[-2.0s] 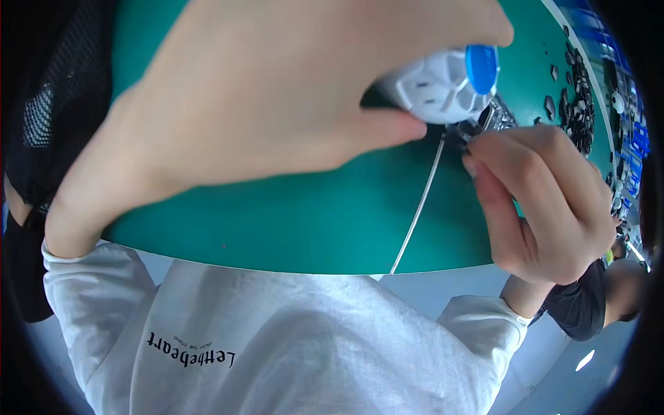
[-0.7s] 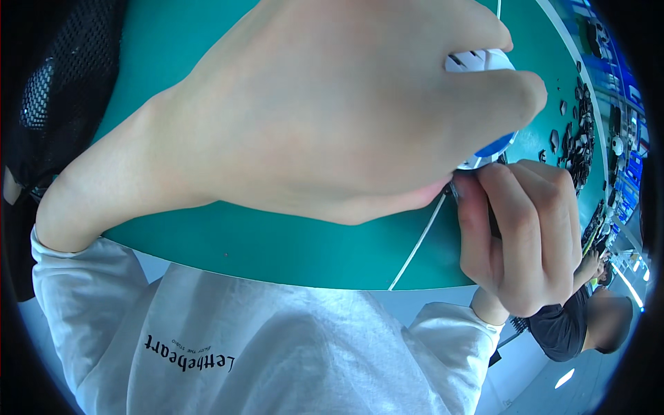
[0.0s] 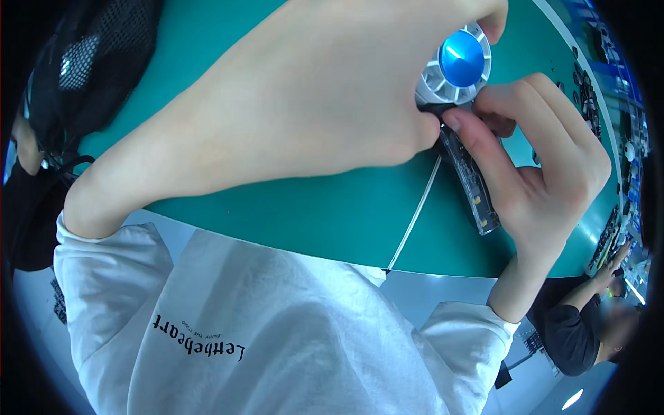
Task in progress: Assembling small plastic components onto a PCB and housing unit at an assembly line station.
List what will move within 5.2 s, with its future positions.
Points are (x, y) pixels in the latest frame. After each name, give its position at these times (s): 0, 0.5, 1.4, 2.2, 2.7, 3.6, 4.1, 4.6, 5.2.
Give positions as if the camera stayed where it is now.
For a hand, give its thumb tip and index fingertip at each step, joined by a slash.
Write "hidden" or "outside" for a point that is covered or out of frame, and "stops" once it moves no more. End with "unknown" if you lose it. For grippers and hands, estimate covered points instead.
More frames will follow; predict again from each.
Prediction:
white ball fan with bright blue cap: (454, 93) (441, 88) (463, 47) (411, 62) (451, 61) (479, 77) (485, 78) (467, 101) (486, 102)
black pentagon plastic piece: (436, 108) (424, 92) hidden hidden hidden hidden hidden hidden hidden
black pentagon plastic piece: hidden hidden hidden (568, 110) (461, 108) (490, 115) (489, 111) (444, 132) (457, 120)
left hand: (417, 113)/(481, 44) (411, 107)/(474, 44) (383, 71)/(455, 1) (330, 102)/(401, 26) (406, 73)/(456, 24) (479, 121)/(502, 62) (486, 121)/(514, 62) (449, 160)/(510, 82) (447, 126)/(514, 59)
right hand: (451, 125)/(472, 110) (488, 117)/(493, 96) (596, 87)/(593, 69) (576, 122)/(577, 112) (493, 120)/(497, 107) (516, 146)/(518, 132) (506, 132)/(520, 114) (486, 147)/(515, 127) (602, 121)/(604, 115)

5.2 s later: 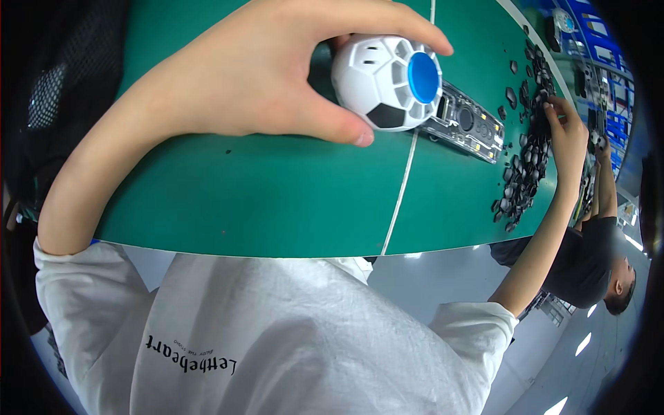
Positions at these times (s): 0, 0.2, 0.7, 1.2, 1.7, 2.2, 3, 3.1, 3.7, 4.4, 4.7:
white ball fan with bright blue cap: (415, 95) (416, 100) (419, 106) (418, 103) (442, 131) (452, 163) (414, 147) (409, 152) (408, 148) (431, 176) (453, 187)
black pentagon plastic piece: (386, 115) (380, 119) (370, 124) (375, 117) hidden hidden hidden hidden (430, 179) hidden hidden
black pentagon plastic piece: hidden hidden (556, 126) (523, 137) (425, 171) (439, 196) (417, 187) (412, 188) (391, 185) (441, 213) hidden
black pentagon plastic piece: hidden hidden hidden hidden hidden hidden hidden hidden (504, 177) (488, 218) (448, 210)
left hand: (376, 122)/(445, 52) (366, 122)/(449, 50) (341, 154)/(433, 66) (368, 122)/(448, 53) (417, 157)/(463, 99) (415, 186)/(468, 132) (400, 215)/(446, 145) (401, 220)/(443, 142) (367, 210)/(423, 120) (415, 185)/(453, 152) (428, 198)/(445, 174)
right hand: (554, 110)/(556, 104) (550, 111)/(553, 103) (560, 126)/(562, 118) (501, 203)/(508, 204) (429, 200)/(447, 193) (441, 217)/(464, 210) (418, 199)/(440, 173) (422, 199)/(442, 179) (511, 188)/(515, 178) (496, 219)/(502, 219) (450, 220)/(464, 219)

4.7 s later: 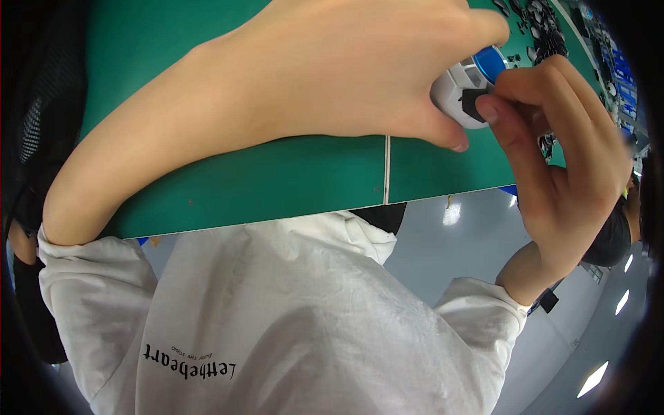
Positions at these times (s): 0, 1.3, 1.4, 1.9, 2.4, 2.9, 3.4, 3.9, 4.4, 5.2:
white ball fan with bright blue cap: (469, 78) (491, 57) (494, 53) (478, 44) (472, 39) (493, 38) (491, 45) (488, 73) (491, 69) (391, 76)
black pentagon plastic piece: (473, 104) (484, 92) (487, 89) (470, 77) (485, 103) (487, 69) (487, 69) (483, 108) (481, 99) hidden
left hand: (442, 103)/(453, 62) (464, 85)/(473, 39) (462, 86)/(468, 38) (432, 59)/(433, 24) (466, 49)/(468, 22) (481, 57)/(471, 25) (448, 63)/(468, 28) (451, 84)/(455, 50) (485, 98)/(485, 60) (432, 82)/(420, 59)
right hand: (480, 120)/(499, 109) (487, 119)/(516, 80) (486, 114)/(512, 76) (474, 89)/(484, 73) (485, 120)/(496, 108) (486, 84)/(533, 37) (476, 77)/(523, 23) (449, 118)/(532, 74) (462, 111)/(529, 56) (506, 88)/(515, 98)

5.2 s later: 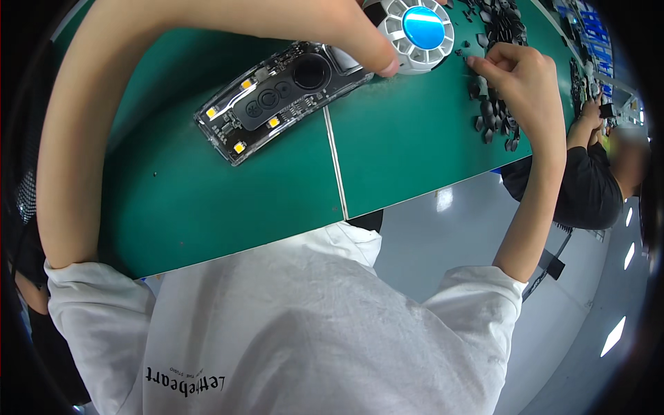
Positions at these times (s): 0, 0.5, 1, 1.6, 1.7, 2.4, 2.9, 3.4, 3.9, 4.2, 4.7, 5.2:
white ball fan with bright blue cap: (342, 67) (351, 25) (352, 12) outside outside outside outside (392, 0) (395, 8) outside outside (380, 10)
black pentagon plastic piece: hidden (463, 53) (431, 2) (479, 3) (483, 3) (487, 3) (490, 6) (483, 17) (485, 9) (481, 2) hidden hidden
left hand: (384, 69)/(375, 45) (363, 11)/(352, 20) outside/(341, 7) outside outside (458, 5)/outside (447, 24)/outside outside outside outside outside outside
right hand: (477, 63)/(488, 72) (474, 67)/(479, 63) (446, 13)/(455, 2) (478, 1)/outside (477, 11)/(511, 1) (481, 15)/outside (486, 15)/outside (477, 27)/(501, 30) (479, 20)/(523, 5) (453, 25)/outside (450, 30)/outside outside

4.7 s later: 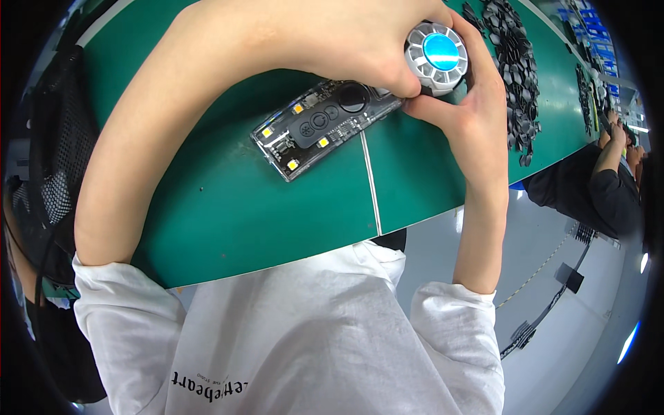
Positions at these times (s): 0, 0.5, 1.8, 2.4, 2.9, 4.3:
white ball fan with bright blue cap: (368, 95) (365, 104) outside hidden hidden hidden
white ball fan with pale blue cap: hidden hidden hidden (303, 153) (308, 138) (371, 211)
left hand: (428, 71)/(429, 60) (415, 56)/(426, 37) (303, 141)/(336, 94) (267, 186)/(288, 113) (260, 185)/(275, 88) (274, 204)/(297, 116)
right hand: (416, 110)/(428, 16) (408, 86)/(428, 13) outside (500, 115)/(503, 110) (494, 117)/(497, 115) (383, 173)/(363, 162)

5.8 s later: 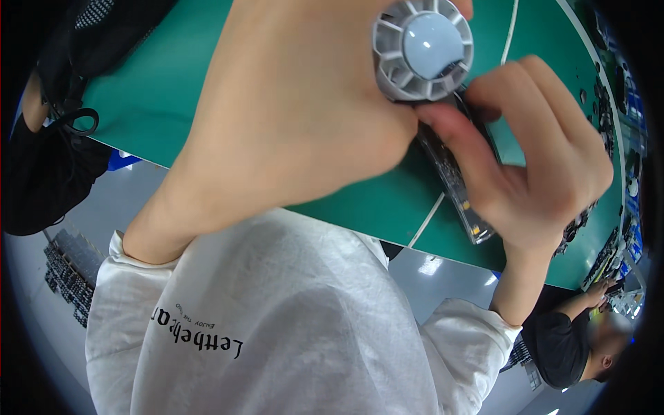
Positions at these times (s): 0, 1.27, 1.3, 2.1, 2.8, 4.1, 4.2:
white ball fan with pale blue cap: (431, 88) (485, 80) (487, 79) (498, 83) (497, 71) (452, 60) (462, 58)
black pentagon plastic piece: hidden (579, 170) (576, 179) (529, 178) (485, 82) (439, 78) (446, 77)
left hand: (387, 105)/(444, 31) (420, 79)/(497, 44) (422, 80)/(499, 44) (442, 77)/(526, 58) (467, 89)/(532, 73) (433, 88)/(479, 48) (448, 103)/(509, 62)
right hand: (440, 107)/(465, 101) (578, 176)/(584, 172) (569, 187)/(577, 184) (511, 177)/(526, 169) (487, 103)/(501, 93) (449, 99)/(477, 52) (460, 106)/(481, 57)

